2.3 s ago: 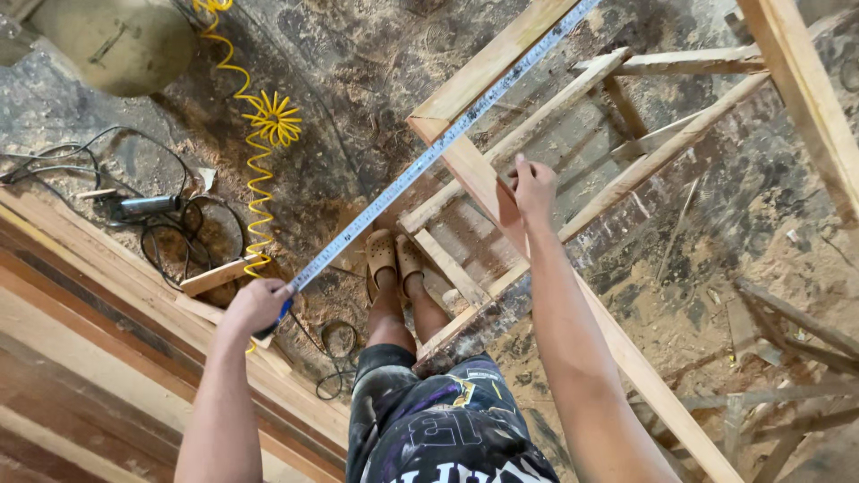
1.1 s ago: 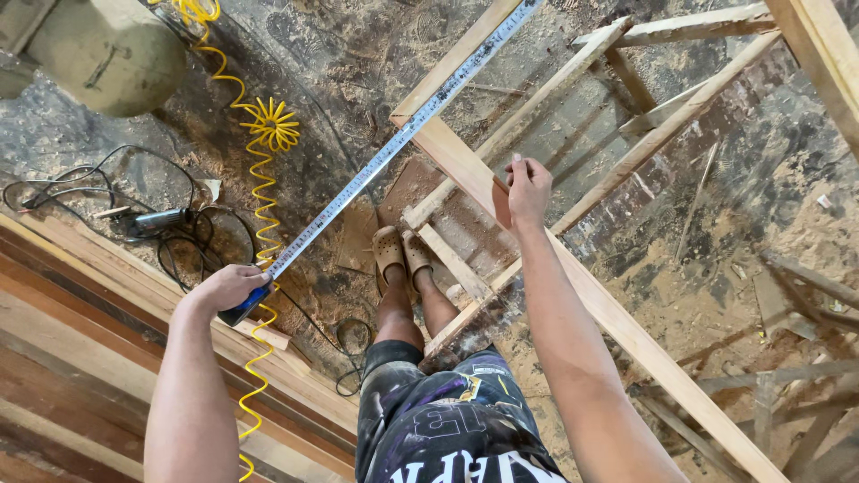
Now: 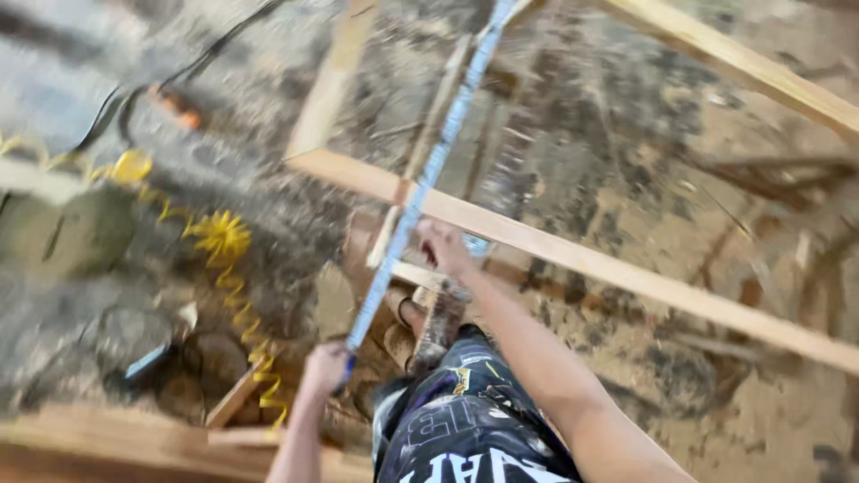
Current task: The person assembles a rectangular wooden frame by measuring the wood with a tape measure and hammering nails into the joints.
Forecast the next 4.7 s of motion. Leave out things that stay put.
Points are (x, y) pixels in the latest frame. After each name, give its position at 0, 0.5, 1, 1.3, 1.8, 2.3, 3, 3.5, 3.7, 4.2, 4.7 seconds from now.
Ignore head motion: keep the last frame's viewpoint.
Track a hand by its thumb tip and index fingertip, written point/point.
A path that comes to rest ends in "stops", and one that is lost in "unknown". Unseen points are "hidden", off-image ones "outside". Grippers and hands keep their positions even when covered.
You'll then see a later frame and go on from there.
blue tape measure: (344, 369) (436, 371) (505, 366) (575, 350) (597, 361) (610, 342) (517, 315) (443, 294) (427, 294) (432, 299) (419, 286)
black and yellow claw hammer: hidden outside outside outside outside (840, 278) (716, 260) (697, 271) (748, 290) (652, 328) (464, 337)
left hand: (347, 353)/(350, 346) (445, 351)/(442, 354) (523, 358)/(521, 355) (595, 341)/(589, 345) (603, 338)/(599, 345) (630, 331)/(596, 325) (456, 281)/(434, 271) (454, 311)/(427, 282) (448, 307)/(413, 290) (455, 317)/(400, 289) (312, 356)/(278, 331)
right hand: (424, 232)/(419, 243) (456, 352)/(455, 353) (544, 346)/(539, 330) (657, 356)/(641, 328) outside (822, 204)/(836, 205) (685, 290)/(692, 293) (668, 312)/(678, 321) (707, 330)/(713, 337) (617, 362)/(625, 369) (444, 354)/(446, 377)

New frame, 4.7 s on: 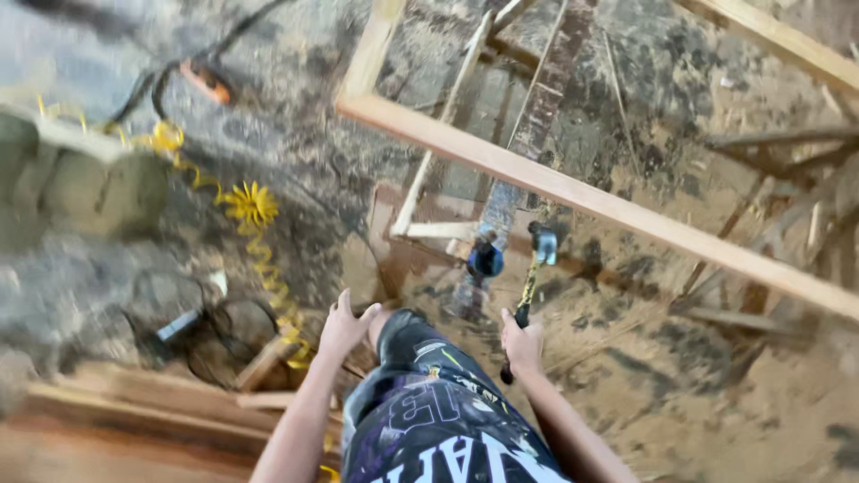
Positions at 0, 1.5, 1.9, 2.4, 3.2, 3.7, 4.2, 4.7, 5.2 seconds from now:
black and yellow claw hammer: (529, 288) (341, 157) (333, 146) (348, 156) (405, 67) (331, 55) (369, 56) (404, 48) outside
rectangular wooden frame: (604, 208) (372, 46) (366, 38) (443, 77) (451, 69) (455, 84) (454, 81) (452, 81) (446, 92)
left hand: (382, 309)/(347, 288) outside outside outside/(478, 13) (453, 176)/(457, 180) (451, 192)/(466, 174) (453, 193)/(465, 177) (454, 184)/(455, 176) outside
right hand: (505, 309)/(508, 329) (320, 141)/(308, 134) (321, 124)/(299, 119) (346, 137)/(333, 127) (406, 67)/(412, 64) (348, 69)/(355, 68) (381, 66)/(381, 66) (408, 48)/(410, 41) (359, 19)/(358, 8)

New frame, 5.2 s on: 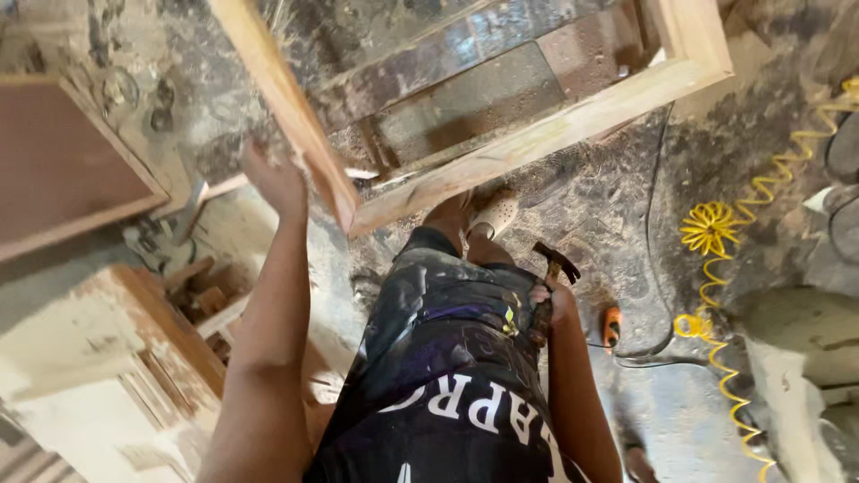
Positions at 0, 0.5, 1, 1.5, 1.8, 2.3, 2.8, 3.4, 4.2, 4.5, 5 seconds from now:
blue tape measure: outside outside outside outside outside outside outside outside outside outside (761, 12)
black and yellow claw hammer: (549, 284) (542, 290) (466, 322) (377, 295) (432, 316) (597, 282) (660, 171) (640, 15) (517, 18) stops
rectangular wooden frame: (530, 141) (532, 129) (496, 169) (486, 170) (511, 149) (528, 144) (564, 121) (465, 181) (487, 158) stops
left hand: (283, 146)/(272, 136) (322, 165)/(343, 174) (340, 169)/(359, 176) (342, 170)/(359, 175) (324, 175)/(323, 166) (615, 44)/outside outside (688, 167)/(698, 134) (506, 66)/(478, 69) (669, 16)/(643, 11) (691, 8)/outside
right hand: (546, 265)/(542, 272) (540, 282)/(531, 286) (468, 317)/(458, 315) (376, 287)/(367, 291) (440, 304)/(430, 307) (588, 276)/(581, 278) (662, 157)/(651, 163) (667, 52)/outside outside outside (822, 40)/outside

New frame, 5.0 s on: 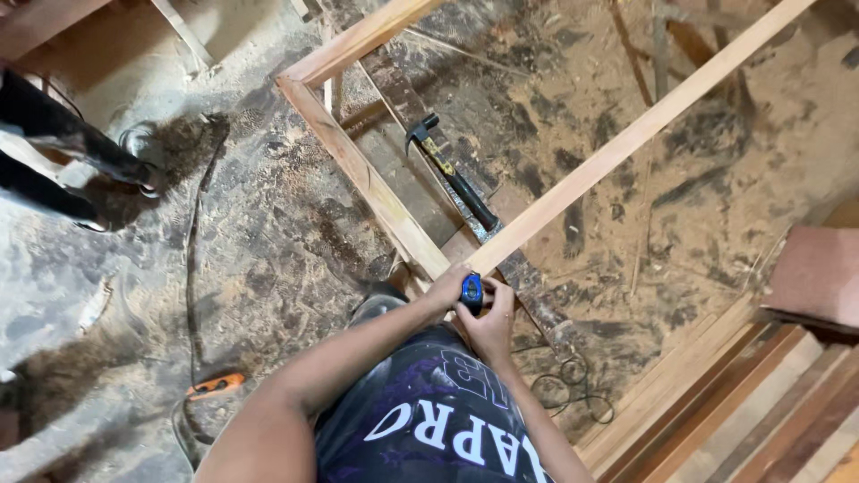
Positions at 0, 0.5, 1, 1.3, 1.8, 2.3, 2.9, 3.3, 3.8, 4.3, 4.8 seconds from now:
blue tape measure: (471, 291) (478, 289) (487, 347) (468, 318) (439, 273) (465, 303) (479, 316) stops
left hand: (470, 263)/(478, 267) (476, 270)/(475, 272) (338, 118)/(340, 124) (307, 91)/(310, 92) (315, 113)/(313, 119) (319, 132)/(321, 136) (432, 224)/(433, 214) (436, 258)/(440, 246) (437, 256)/(435, 247) stops
right hand: (457, 304)/(483, 281) (469, 287)/(475, 267) (485, 362)/(489, 357) (464, 308)/(468, 324) (427, 255)/(432, 264) (459, 290)/(461, 290) (475, 307)/(478, 311) (473, 308)/(475, 318) (473, 309)/(473, 322) stops

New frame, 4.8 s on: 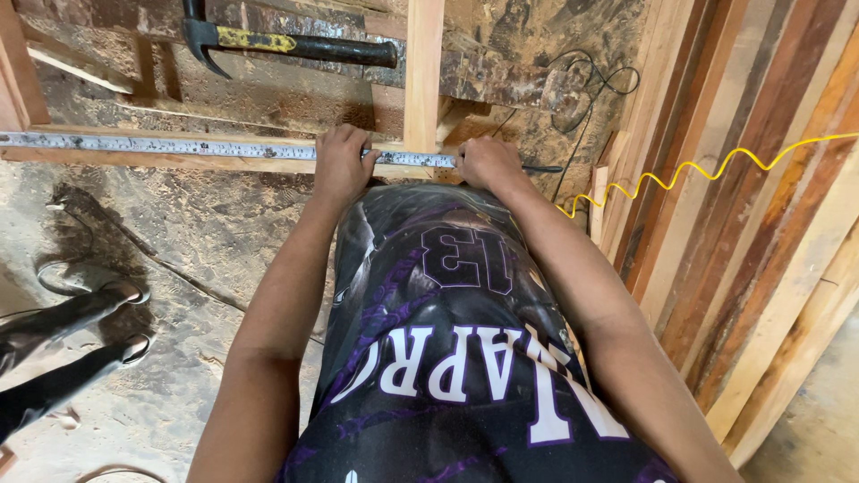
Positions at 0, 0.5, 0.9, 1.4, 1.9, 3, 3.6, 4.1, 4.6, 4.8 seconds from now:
blue tape measure: (460, 161) (460, 162) (461, 161) (460, 160) (458, 160) (460, 170) (426, 170) (165, 22) outside outside
black and yellow claw hammer: (286, 44) (286, 44) (286, 44) (286, 44) (286, 44) (286, 44) (286, 44) (286, 44) (286, 44) (272, 33)
rectangular wooden frame: (215, 150) (215, 150) (215, 150) (215, 150) (215, 150) (215, 150) (215, 150) (234, 151) (207, 144) (202, 140)
left hand: (379, 152)/(366, 149) (379, 153)/(366, 148) (378, 152)/(366, 149) (378, 153)/(367, 148) (378, 151)/(366, 148) (296, 151)/(256, 140) outside (179, 104)/(188, 101) (127, 116)/(110, 89) (109, 78)/(94, 51)
right hand: (459, 158)/(466, 173) (458, 160)/(464, 166) (457, 161)/(467, 172) (459, 161)/(461, 168) (455, 159)/(463, 169) (454, 162)/(460, 161) (402, 178)/(399, 152) (133, 54)/outside (94, 17)/outside (236, 28)/outside

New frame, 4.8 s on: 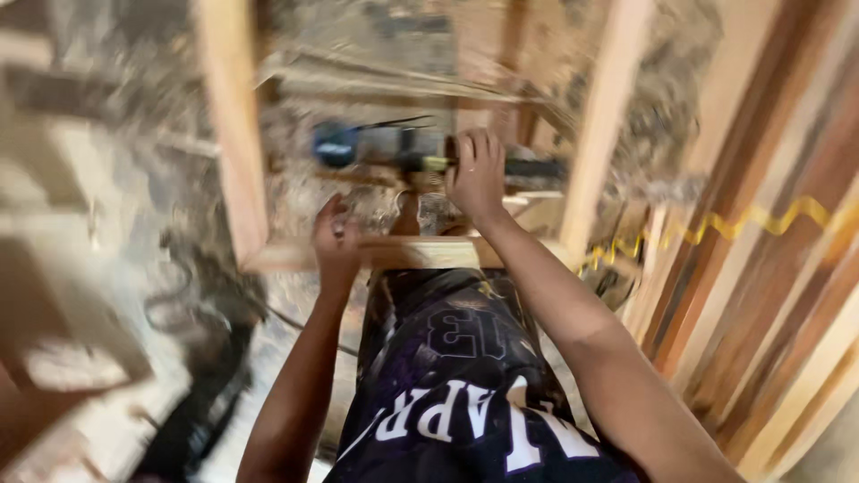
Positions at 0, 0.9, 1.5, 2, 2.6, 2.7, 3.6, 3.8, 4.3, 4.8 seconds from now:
black and yellow claw hammer: (472, 165) (525, 317) (513, 369) (503, 316) (510, 324) (516, 370) (414, 356) (409, 372) (481, 338) (491, 186)
rectangular wooden frame: (409, 252) (463, 255) (442, 211) (426, 189) (423, 180) (416, 180) (388, 198) (389, 183) (445, 179) (415, 213)
left hand: (354, 215)/(341, 193) (591, 225)/(599, 214) (585, 207)/(570, 190) (578, 194)/(560, 183) (588, 204)/(572, 187) (586, 202)/(570, 186) unknown
right hand: (450, 167)/(455, 133) (519, 314)/(510, 306) (509, 349)/(504, 347) (487, 309)/(483, 306) (498, 314)/(495, 312) (511, 346)/(508, 345) (426, 336)/(421, 351) (422, 349)/(419, 361) (492, 332)/(478, 339) (492, 210)/(504, 191)

